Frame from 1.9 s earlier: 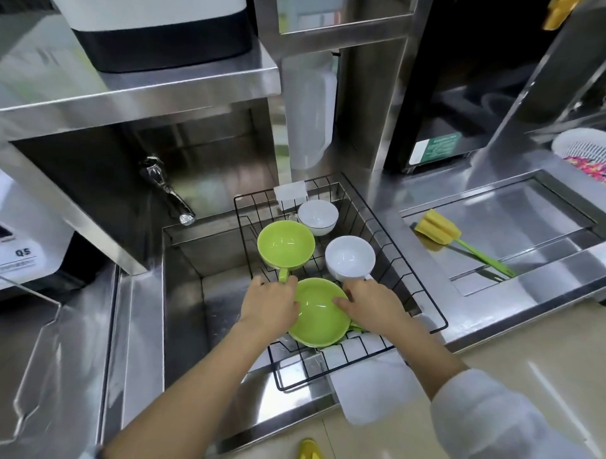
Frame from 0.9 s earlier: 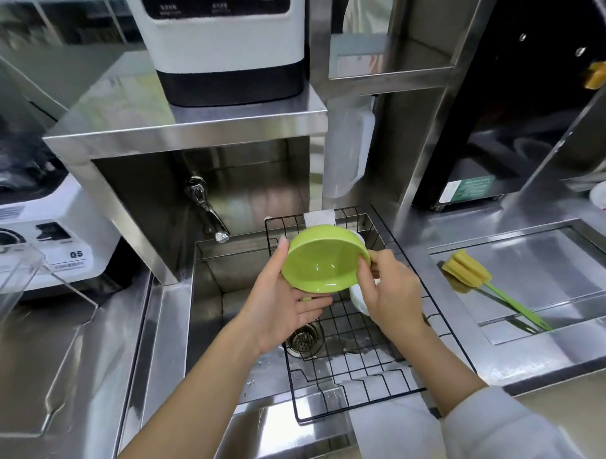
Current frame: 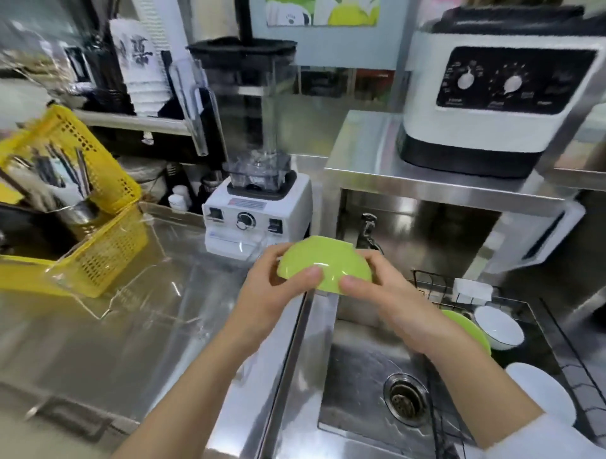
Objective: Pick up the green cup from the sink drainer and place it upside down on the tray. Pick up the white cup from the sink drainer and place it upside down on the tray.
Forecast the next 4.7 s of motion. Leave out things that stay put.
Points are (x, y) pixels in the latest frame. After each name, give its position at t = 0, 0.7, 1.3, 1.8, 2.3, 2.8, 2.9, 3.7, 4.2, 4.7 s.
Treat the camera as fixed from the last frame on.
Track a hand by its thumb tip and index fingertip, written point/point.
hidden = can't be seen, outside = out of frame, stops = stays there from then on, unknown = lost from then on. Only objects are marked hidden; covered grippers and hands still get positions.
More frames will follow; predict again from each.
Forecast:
green cup: (324, 264) (128, 237) (132, 235) (130, 234) (127, 234) (123, 229) stops
left hand: (322, 277)/(310, 251) (124, 274)/(117, 213) (127, 262)/(126, 212) (125, 258)/(120, 209) (114, 255)/(112, 209) (159, 230)/(158, 187) (190, 232)/(192, 191) (468, 349)/(466, 301) (529, 397)/(513, 363) (518, 396)/(508, 403)
right hand: (339, 288)/(336, 258) (129, 272)/(147, 205) (120, 261)/(144, 215) (115, 257)/(137, 214) (105, 259)/(133, 210) (146, 235)/(169, 183) (176, 236)/(195, 183) (460, 338)/(502, 294) (512, 402)/(544, 353) (511, 402)/(535, 350)

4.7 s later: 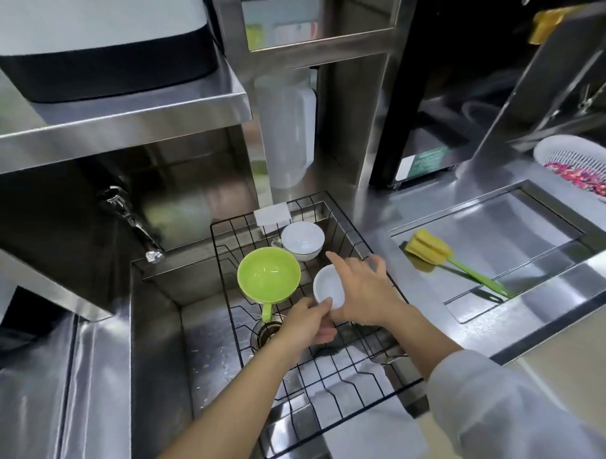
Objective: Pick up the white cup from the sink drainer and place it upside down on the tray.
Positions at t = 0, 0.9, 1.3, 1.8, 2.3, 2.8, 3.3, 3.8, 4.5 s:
plain white cup: (331, 287) (233, 301) outside hidden hidden outside hidden hidden outside
left hand: (330, 299)/(329, 306) (243, 297)/(242, 292) (13, 337)/(62, 314) outside outside outside unknown
right hand: (325, 308)/(330, 249) (225, 332)/(255, 236) (12, 439)/(21, 255) unknown

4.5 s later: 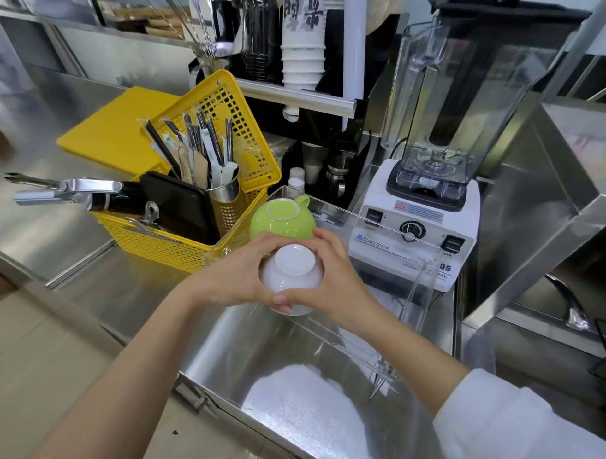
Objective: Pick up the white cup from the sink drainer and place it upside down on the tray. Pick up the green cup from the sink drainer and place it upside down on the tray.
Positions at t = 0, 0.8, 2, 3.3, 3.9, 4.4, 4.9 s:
green cup: outside outside outside outside (404, 257) (381, 266) (376, 254)
left hand: (293, 312)/(305, 245) (561, 303)/(544, 241) outside (605, 253)/(537, 239) (383, 296)/(386, 219) (371, 304)/(363, 238) (384, 284)/(354, 226)
right hand: (273, 301)/(289, 245) (536, 288)/(564, 237) outside outside/(549, 255) (397, 297)/(401, 215) (378, 298)/(376, 230) (387, 282)/(372, 221)

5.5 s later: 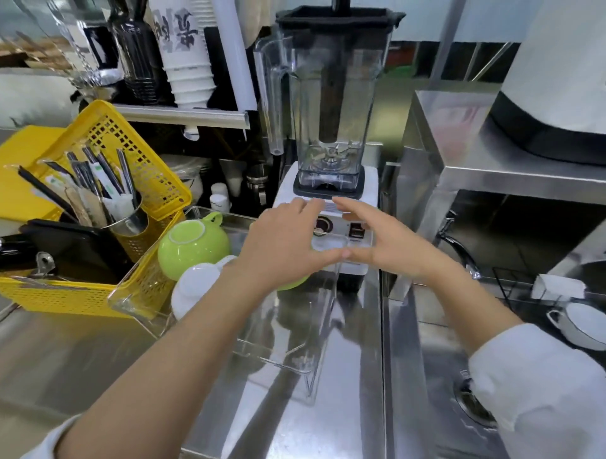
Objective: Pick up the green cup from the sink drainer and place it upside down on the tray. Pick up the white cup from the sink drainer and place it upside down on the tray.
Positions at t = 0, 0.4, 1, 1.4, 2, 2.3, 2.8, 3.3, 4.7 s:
white cup with gold handle: (582, 326) (582, 326) (578, 327) (567, 328) (580, 340) (585, 321) (468, 264) (302, 283) (287, 319)
left hand: (351, 248)/(326, 198) (525, 286)/(487, 249) (591, 327)/(561, 308) (583, 301)/(574, 314) (603, 306)/(604, 332) outside/(596, 318) (496, 278)/(463, 272) (300, 314)/(296, 265) (271, 318)/(279, 260)
right hand: (331, 251)/(331, 195) (519, 290)/(520, 241) (589, 346)/outside (596, 317)/(597, 327) outside/(590, 317) outside/(587, 307) (504, 281)/(472, 254) (289, 338)/(292, 255) (266, 350)/(269, 275)

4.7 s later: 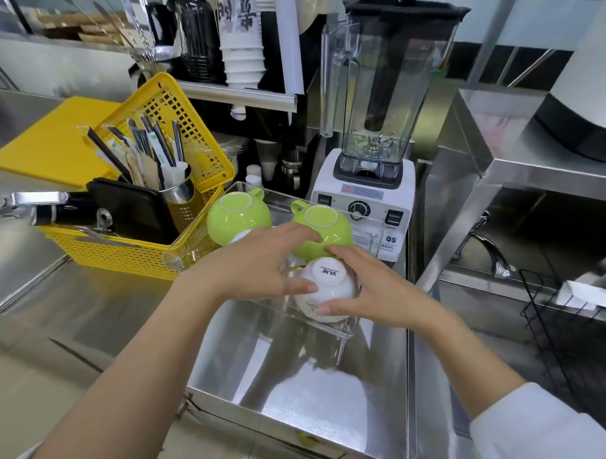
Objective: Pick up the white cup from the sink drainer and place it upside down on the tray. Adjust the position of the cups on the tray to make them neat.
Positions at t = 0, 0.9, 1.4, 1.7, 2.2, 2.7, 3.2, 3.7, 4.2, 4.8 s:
green cup: (238, 217) (238, 217) (238, 217) (239, 216) (241, 217) (241, 205) (234, 198) (233, 197) (229, 197) (203, 179)
left hand: (320, 282)/(327, 233) (247, 205)/(241, 198) (239, 199)/(234, 180) (258, 218)/(246, 186) (256, 228)/(255, 182) (243, 209)/(247, 183) (257, 220)/(241, 190) (251, 221)/(240, 193) (244, 223)/(245, 194) (244, 188)/(245, 163)
right hand: (313, 310)/(316, 246) (328, 258)/(327, 224) (273, 201)/(276, 175) (273, 214)/(264, 174) (273, 228)/(252, 192) (269, 221)/(277, 199) (286, 209)/(306, 197) (293, 231)/(312, 203) (301, 234)/(317, 205) (312, 229)/(323, 201)

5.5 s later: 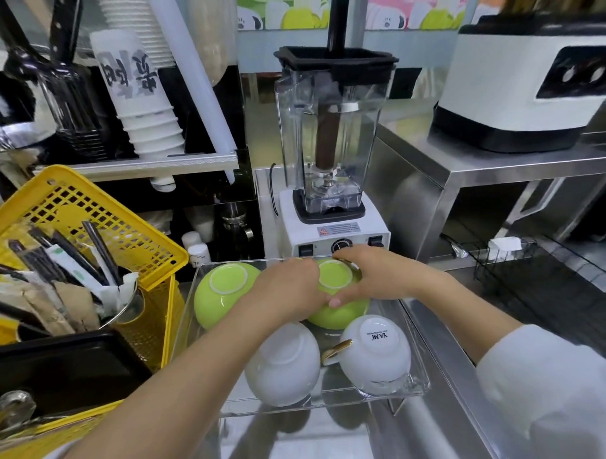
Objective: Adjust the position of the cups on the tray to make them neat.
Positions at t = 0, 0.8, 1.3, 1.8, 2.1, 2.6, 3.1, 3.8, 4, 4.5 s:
green cup: (336, 294) (337, 292) (338, 275) (335, 254) (335, 258) (336, 276) (334, 293) (330, 294) (323, 294) (323, 294)
left hand: (332, 292)/(309, 275) (342, 322)/(325, 256) (322, 312)/(333, 231) (334, 259)/(316, 235) (316, 269)/(325, 233) (321, 263)/(329, 235) (324, 267)/(331, 253) (351, 306)/(336, 250) (343, 271)/(325, 233) (319, 351)/(259, 324)
right hand: (326, 305)/(333, 274) (321, 301)/(332, 250) (331, 263)/(336, 248) (339, 248)/(346, 242) (374, 216)/(368, 193) (374, 263)/(377, 256) (369, 287)/(377, 282) (359, 297)/(370, 287) (364, 290)/(365, 265) (307, 324)/(296, 302)

